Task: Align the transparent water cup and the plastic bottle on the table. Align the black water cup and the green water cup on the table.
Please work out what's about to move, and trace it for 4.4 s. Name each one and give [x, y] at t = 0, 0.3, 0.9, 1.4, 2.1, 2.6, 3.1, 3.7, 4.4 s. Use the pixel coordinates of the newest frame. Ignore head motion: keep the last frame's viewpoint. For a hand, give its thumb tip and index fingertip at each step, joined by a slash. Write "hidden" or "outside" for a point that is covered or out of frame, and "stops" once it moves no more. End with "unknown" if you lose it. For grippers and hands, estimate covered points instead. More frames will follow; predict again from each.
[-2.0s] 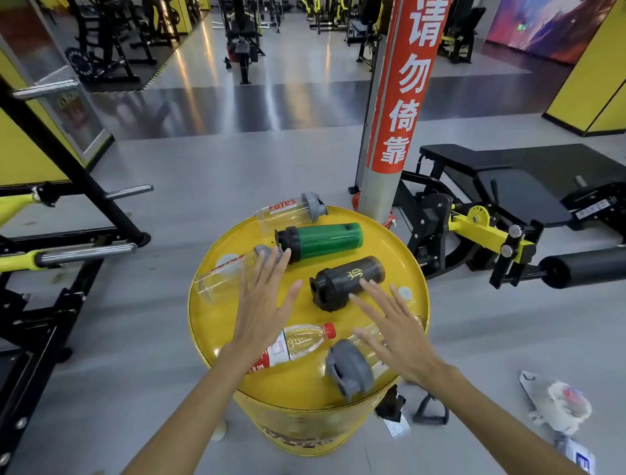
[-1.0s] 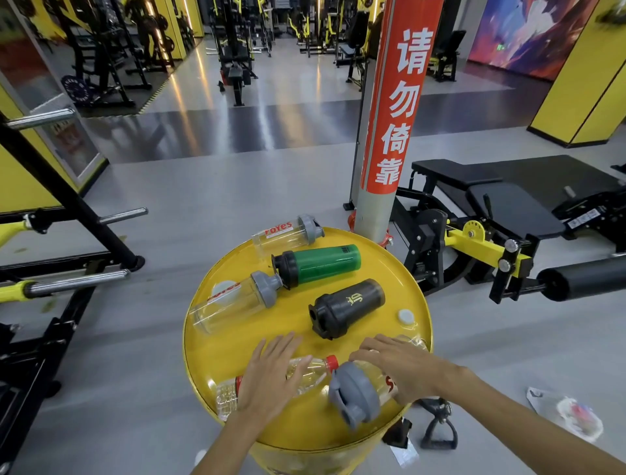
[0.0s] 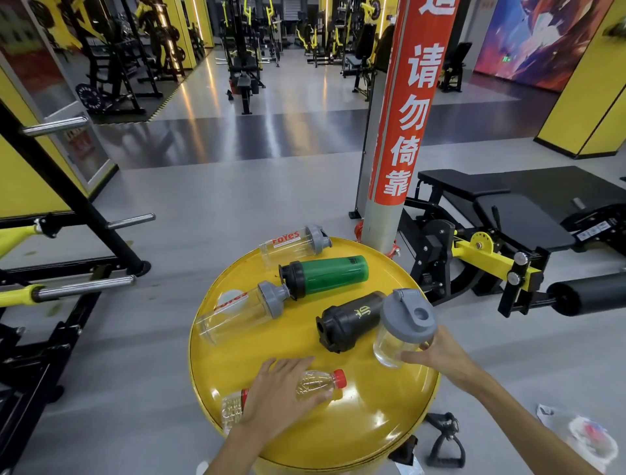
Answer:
plastic bottle with red cap: [291, 394] [288, 395] [274, 353] stops
black shaker cup: [350, 321] [350, 321] [350, 321] [350, 321] [361, 311] [341, 293] [354, 304] stops
clear Foyes shaker cup with grey lid: [243, 311] [243, 311] [243, 311] [243, 311] [243, 311] [243, 307] [245, 307] [246, 306] [235, 300]
left hand: [333, 392]/[314, 354] [322, 409]/[313, 365] [299, 354]/[280, 324] [304, 352]/[281, 324] [246, 297]/[246, 288] [257, 298]/[255, 285] [268, 307]/[258, 279] [271, 315]/[261, 272] [254, 306]/[221, 274]
right hand: [396, 360]/[401, 319] [397, 370]/[408, 309] [424, 344]/[443, 276] [370, 264]/[366, 233] [351, 346]/[325, 319] [328, 295]/[314, 258] [342, 301]/[329, 267] [333, 277]/[325, 237] [326, 267]/[322, 238]

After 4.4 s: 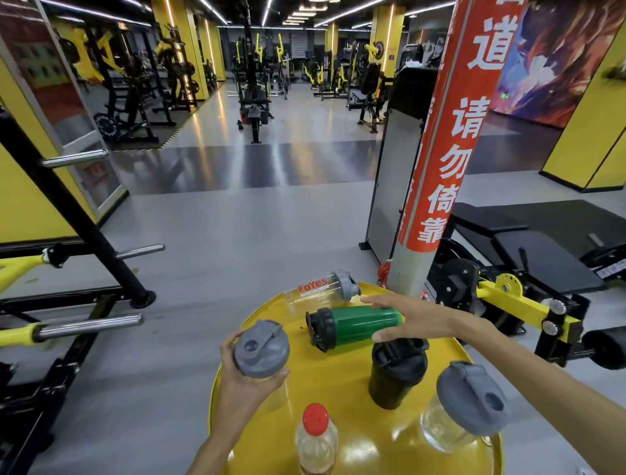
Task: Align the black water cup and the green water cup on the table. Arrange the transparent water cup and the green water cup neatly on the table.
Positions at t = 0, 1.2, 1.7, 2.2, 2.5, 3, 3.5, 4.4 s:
green shaker cup with black lid: [354, 325] [360, 327] [388, 303] stops
clear Foyes shaker cup with grey lid: [322, 292] [322, 292] [322, 292] [322, 292] [322, 292] [328, 291] [313, 275] [288, 298]
left hand: [289, 376]/[251, 336] [255, 378]/[228, 331] unknown
right hand: [373, 335]/[363, 296] [358, 346]/[335, 308] [395, 322]/[386, 285] [389, 322]/[382, 285] [416, 288]/[407, 245] [443, 269]/[432, 234] [437, 266]/[428, 243] [401, 313]/[403, 271]

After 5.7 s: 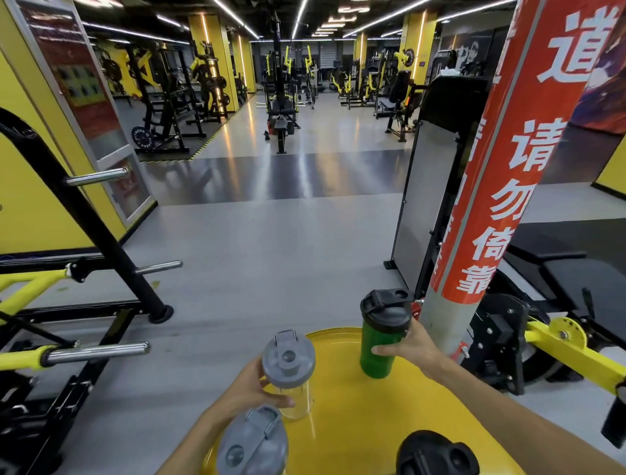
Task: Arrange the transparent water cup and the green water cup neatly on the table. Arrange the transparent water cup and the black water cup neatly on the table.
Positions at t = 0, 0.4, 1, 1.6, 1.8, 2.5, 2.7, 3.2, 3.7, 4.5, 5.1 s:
black shaker cup: [436, 455] [436, 455] [436, 455] [436, 455] [436, 455] [436, 455] [436, 455] [436, 455] [436, 455] [436, 455] outside
clear Foyes shaker cup with grey lid: [253, 446] [253, 446] [253, 446] [253, 446] [253, 446] [253, 446] [259, 453] [272, 457] [277, 456] [288, 355] [280, 356]
clear Foyes shaker cup with grey lid: [291, 372] [299, 371] [299, 378] [334, 333] [334, 334] stops
left hand: [295, 406]/[287, 359] [306, 408]/[298, 354] [298, 405]/[299, 359] [336, 357]/[335, 315] [338, 360]/[336, 318] outside/[241, 406] outside/[249, 420] outside/[260, 442] outside/[267, 423] [303, 377]/[280, 343] [300, 387]/[269, 348]
right hand: [372, 357]/[385, 320] [381, 366]/[391, 320] [398, 370]/[410, 327] [449, 382]/[455, 350] [460, 393]/[467, 365] [427, 386]/[419, 370] [401, 402]/[385, 384] [384, 428]/[367, 408] [388, 421]/[373, 403] [390, 413]/[378, 395] outside/[394, 429]

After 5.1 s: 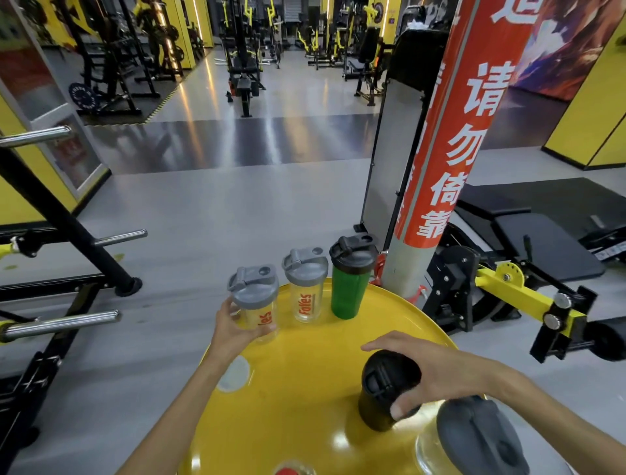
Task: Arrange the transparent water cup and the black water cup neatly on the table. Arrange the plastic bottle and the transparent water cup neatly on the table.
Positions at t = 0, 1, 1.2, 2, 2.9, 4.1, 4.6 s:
clear shaker cup with grey lid: [469, 441] [469, 441] [469, 441] [469, 441] [469, 441] [344, 367] [318, 339]
plastic bottle with red cap: [290, 470] hidden hidden outside [271, 343] [263, 346] [260, 346]
black shaker cup: [388, 390] [366, 325] [367, 327] [372, 347] stops
left hand: [275, 327]/[244, 296] [266, 408]/[266, 390] [266, 408]/[267, 391] outside/[312, 441] [295, 350]/[275, 324] [293, 352]/[267, 325] [293, 351]/[266, 323]
right hand: [388, 411]/[359, 348] [373, 332]/[349, 291] [378, 339]/[354, 295] [398, 339]/[377, 285] [448, 441]/[410, 379] [378, 369]/[322, 355] [344, 313]/[301, 337]

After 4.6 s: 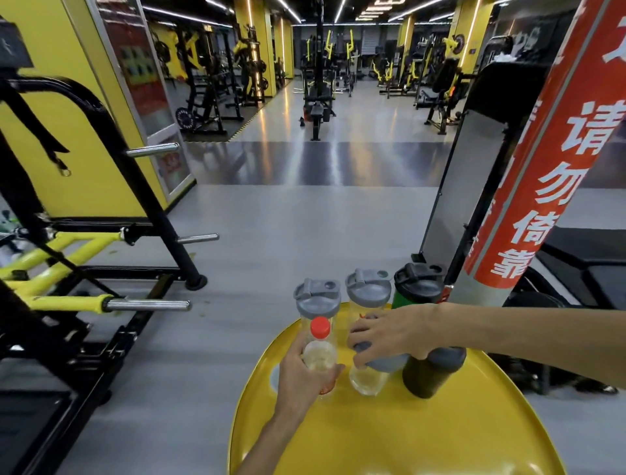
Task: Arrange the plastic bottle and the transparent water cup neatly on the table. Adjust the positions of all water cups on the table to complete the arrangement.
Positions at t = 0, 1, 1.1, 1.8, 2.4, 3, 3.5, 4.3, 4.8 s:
clear shaker cup with grey lid: [373, 362] [371, 356] [372, 355] [372, 355] [372, 355] [372, 355] [377, 359] [386, 360] [386, 360]
black shaker cup: [431, 369] [431, 369] [431, 369] [443, 354] [442, 355] [445, 343] stops
left hand: [351, 367]/[327, 335] [346, 379]/[316, 347] [349, 377]/[317, 348] [338, 395]/[319, 355] [338, 394]/[320, 353] [334, 394]/[315, 352] [338, 394]/[320, 354] [318, 333]/[306, 284] [326, 330]/[316, 294]
right hand: [405, 341]/[359, 355] [383, 372]/[358, 313] [384, 372]/[357, 313] [441, 378]/[445, 319] [436, 382]/[440, 334] [388, 384]/[397, 298] [380, 371]/[367, 316] [369, 311]/[356, 262] [369, 311]/[352, 271]

